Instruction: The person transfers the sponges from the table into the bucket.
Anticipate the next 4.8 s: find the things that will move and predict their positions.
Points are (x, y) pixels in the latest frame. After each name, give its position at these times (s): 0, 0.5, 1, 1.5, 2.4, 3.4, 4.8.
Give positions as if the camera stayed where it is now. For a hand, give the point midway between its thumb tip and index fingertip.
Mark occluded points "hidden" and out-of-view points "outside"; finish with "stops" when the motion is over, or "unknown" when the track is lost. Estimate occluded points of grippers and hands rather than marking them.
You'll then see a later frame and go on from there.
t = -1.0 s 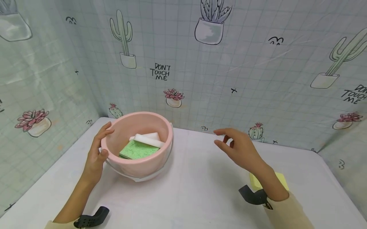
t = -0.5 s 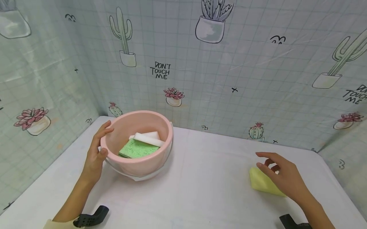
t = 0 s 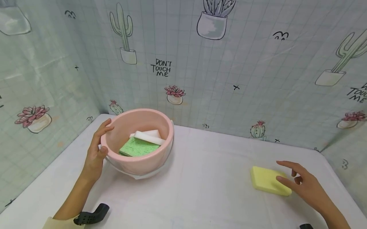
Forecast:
yellow sponge: (271, 181) (271, 181) (271, 180) (268, 172) (242, 161) (191, 143) (134, 145)
right hand: (276, 172) (278, 180) (280, 181) (277, 174) (252, 163) (204, 145) (150, 146)

